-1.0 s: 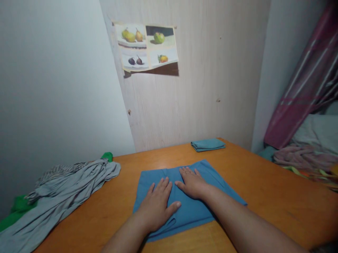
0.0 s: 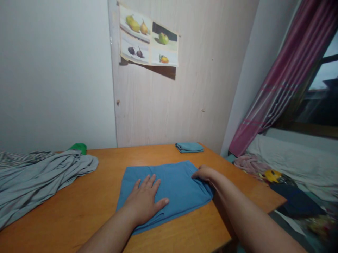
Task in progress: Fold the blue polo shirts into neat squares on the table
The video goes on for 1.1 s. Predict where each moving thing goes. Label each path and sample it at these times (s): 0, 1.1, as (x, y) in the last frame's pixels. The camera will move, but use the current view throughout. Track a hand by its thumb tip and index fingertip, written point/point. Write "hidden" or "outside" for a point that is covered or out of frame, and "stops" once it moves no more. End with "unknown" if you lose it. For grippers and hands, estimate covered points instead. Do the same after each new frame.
blue polo shirt: (166, 191) (156, 198)
right hand: (193, 178)/(196, 176) (160, 182)/(162, 178)

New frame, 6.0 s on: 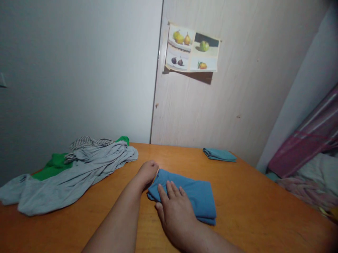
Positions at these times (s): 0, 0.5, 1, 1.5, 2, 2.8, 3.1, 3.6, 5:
blue polo shirt: (185, 195) (181, 193) (183, 194) (182, 194) (178, 192) (176, 193) (178, 197) (182, 197) (183, 198)
left hand: (158, 166)/(159, 171) (172, 176)/(173, 173) (172, 176)/(170, 171) (171, 176)/(169, 170) (169, 176)/(167, 170) (167, 176)/(168, 174) (167, 184)/(167, 183) (147, 203)/(149, 205) (154, 217)/(153, 220)
right hand: (158, 204)/(159, 186) (185, 189)/(178, 188) (212, 220)/(202, 203) (215, 225)/(203, 213) (179, 183)/(186, 174) (183, 191)/(190, 181) (189, 191)/(191, 180) (177, 190)/(181, 178) (176, 189)/(181, 178)

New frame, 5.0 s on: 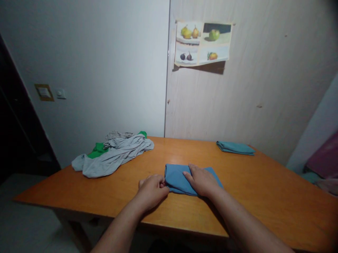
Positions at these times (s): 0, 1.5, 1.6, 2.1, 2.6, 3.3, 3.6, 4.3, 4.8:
left hand: (165, 189)/(164, 192) (182, 159)/(182, 163) (186, 166)/(186, 165) (184, 177)/(179, 168) (183, 174)/(178, 167) (186, 179)/(179, 166) (187, 180)/(179, 167) (185, 180)/(176, 166) (157, 171)/(159, 170)
right hand: (184, 172)/(190, 165) (184, 173)/(189, 164) (185, 174)/(189, 165) (198, 171)/(199, 167) (225, 172)/(225, 183) (224, 178)/(224, 183) (197, 173)/(198, 165) (204, 180)/(208, 171) (218, 177)/(214, 174)

